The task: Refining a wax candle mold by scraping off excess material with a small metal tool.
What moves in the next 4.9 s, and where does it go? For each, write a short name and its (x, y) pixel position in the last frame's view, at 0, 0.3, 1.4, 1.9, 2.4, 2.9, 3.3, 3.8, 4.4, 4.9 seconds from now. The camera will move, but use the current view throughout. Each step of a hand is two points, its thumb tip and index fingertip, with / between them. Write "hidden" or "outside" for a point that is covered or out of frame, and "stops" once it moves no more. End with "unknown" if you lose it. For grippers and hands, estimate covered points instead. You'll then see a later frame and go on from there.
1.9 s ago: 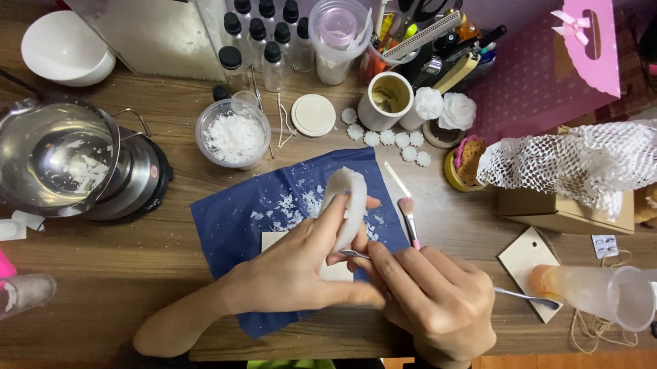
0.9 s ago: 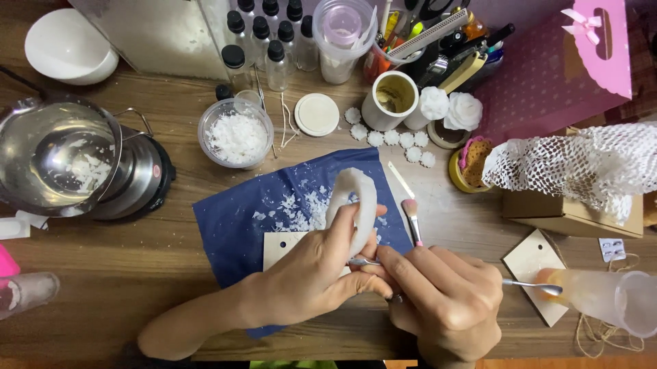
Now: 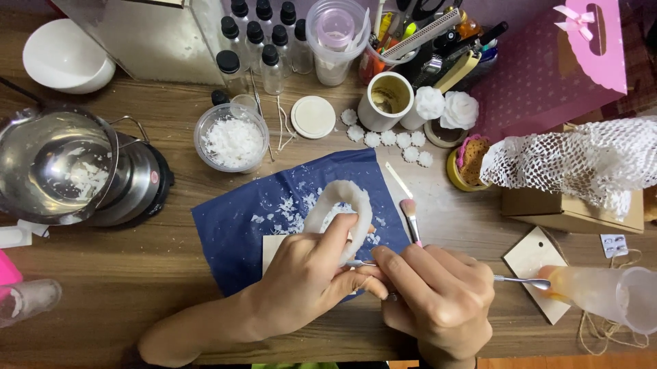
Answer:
translucent white wax ring: (341, 220) (344, 226) (342, 216) (343, 234) (348, 219) (347, 221) (338, 212) (336, 227) (339, 235) (337, 211)
small metal spatula: (448, 274) (448, 275) (451, 280) (452, 283) (445, 285) (445, 292) (449, 282) (451, 283) (431, 282) (431, 277)
left hand: (383, 295)/(353, 238) (388, 292)/(352, 249) (383, 297)/(365, 219) (384, 289)/(350, 259) (376, 303)/(372, 222) (373, 309)/(371, 228) (377, 299)/(359, 221) (379, 294)/(339, 252) (378, 286)/(342, 264) (372, 284)/(363, 211)
right hand: (377, 264)/(381, 251) (377, 266)/(384, 253) (384, 272)/(380, 253) (387, 274)/(383, 255) (372, 286)/(376, 260) (362, 290)/(376, 264) (369, 276)/(378, 260) (367, 267)/(381, 262) (369, 269)/(375, 250) (373, 269)/(367, 255)

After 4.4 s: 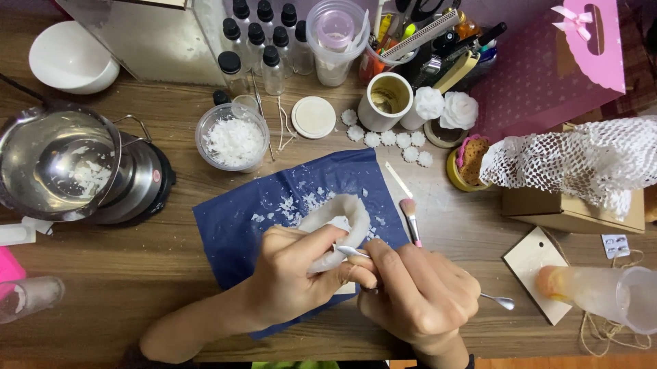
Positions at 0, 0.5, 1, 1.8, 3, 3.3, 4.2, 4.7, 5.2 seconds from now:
translucent white wax ring: (335, 231) (333, 206) (340, 222) (340, 227) (328, 207) (329, 205) (333, 212) stops
small metal spatula: (425, 277) (425, 272) (434, 273) (440, 279) (411, 271) (413, 268) (393, 256) (392, 248) (388, 250)
left hand: (373, 280)/(338, 259) (366, 278)/(359, 207) (371, 283)/(366, 239) (373, 293)/(327, 262) (355, 283)/(359, 216) (357, 279)/(364, 214) (359, 276)/(368, 211) (357, 277)/(365, 202) (353, 271)/(357, 224)
right hand: (363, 263)/(371, 246) (368, 263)/(363, 250) (365, 262)/(366, 248) (376, 264)/(377, 258) (362, 261)/(358, 235) (371, 258)/(353, 239) (380, 259)/(349, 247) (369, 248)/(351, 247) (368, 242)/(351, 242)

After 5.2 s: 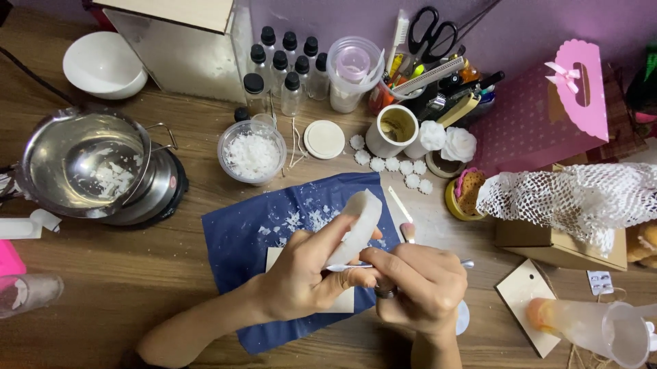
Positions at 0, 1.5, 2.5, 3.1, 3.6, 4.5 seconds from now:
translucent white wax ring: (355, 230) (343, 217) (340, 215) (338, 226) (337, 222) (326, 204)
small metal spatula: (400, 266) (399, 247) (396, 255) (394, 257) (397, 252) (435, 262)
left hand: (371, 283)/(373, 239) (369, 259)/(369, 222) (373, 271)/(366, 225) (362, 266)/(355, 245) (374, 254)/(358, 246) (369, 246)/(348, 209)
right hand: (382, 257)/(365, 256) (382, 244)/(367, 236) (381, 265)/(358, 252) (372, 258)/(356, 243) (382, 244)/(366, 231) (386, 252)/(388, 239)

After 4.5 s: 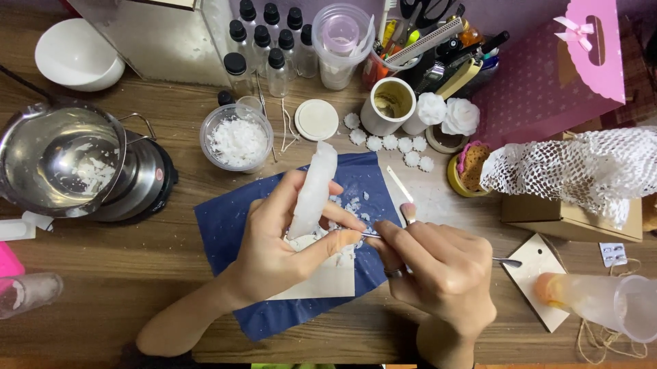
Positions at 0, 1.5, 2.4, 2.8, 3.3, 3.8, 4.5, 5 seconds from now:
translucent white wax ring: (312, 192) (368, 192) (349, 213) (340, 201) (341, 208) (315, 205) (309, 201) (310, 208)
small metal spatula: (431, 247) (414, 220) (394, 232) (398, 224) (390, 254) (391, 243) stops
left hand: (359, 234)/(335, 196) (338, 218)/(337, 138) (376, 262)/(353, 220) (370, 258)/(366, 213) (371, 289)/(347, 232) (370, 270)/(318, 242) (366, 263)/(305, 239) (362, 270)/(294, 252)
right hand: (379, 239)/(381, 225) (365, 235)/(386, 217) (375, 231)/(360, 222) (379, 224)/(380, 222) (371, 264)/(358, 245) (385, 237)/(355, 235) (379, 239)/(352, 238) (364, 244)/(350, 243)

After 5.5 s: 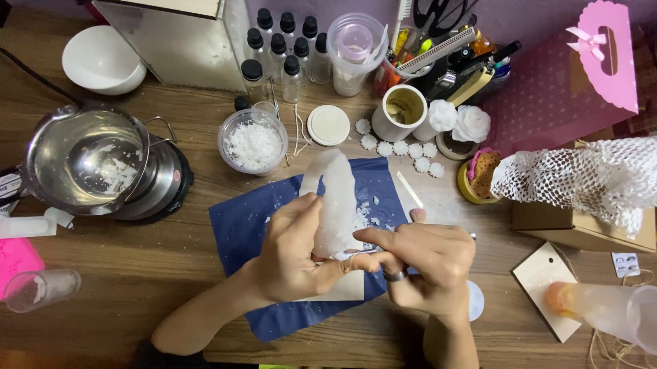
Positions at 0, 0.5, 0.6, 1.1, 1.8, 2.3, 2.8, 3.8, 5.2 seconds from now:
translucent white wax ring: (330, 203) (319, 204) (317, 204) (343, 211) (329, 212) (332, 204) (321, 207) (328, 204) (329, 205)
small metal spatula: (406, 245) (396, 240) (394, 241) (394, 249) (386, 242) (385, 241) (384, 239) (391, 243) (392, 246)
left hand: (377, 271)/(320, 239) (366, 253)/(315, 244) (374, 255)/(314, 250) (379, 277)/(326, 248) (364, 257)/(322, 254) (356, 249)/(333, 220) (340, 243)/(313, 242) (377, 261)/(335, 223) (381, 269)/(320, 238)
right hand: (388, 249)/(360, 238) (376, 234)/(359, 231) (392, 233)/(359, 233) (383, 262)/(365, 259) (362, 251)/(361, 268) (364, 248)/(363, 263) (359, 247)/(357, 260) (366, 248)/(371, 263) (378, 249)/(377, 263)

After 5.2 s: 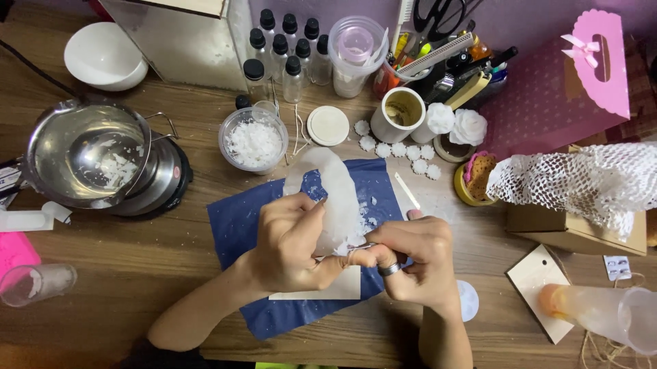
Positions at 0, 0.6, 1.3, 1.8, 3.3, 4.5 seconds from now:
translucent white wax ring: (326, 200) (325, 209) (314, 207) (329, 208) (328, 201) (333, 209)
small metal spatula: (388, 241) (387, 246) (364, 247) (385, 237) (412, 235) (407, 242)
left hand: (377, 264)/(317, 233) (377, 262)/(303, 254) (357, 263)/(307, 254) (366, 243)/(306, 247) (357, 231)/(348, 224) (366, 249)/(362, 230)
right hand: (374, 243)/(373, 258) (372, 254)/(364, 256) (343, 251)/(344, 270) (370, 233)/(358, 239) (395, 235)/(394, 219) (392, 238)/(388, 221)

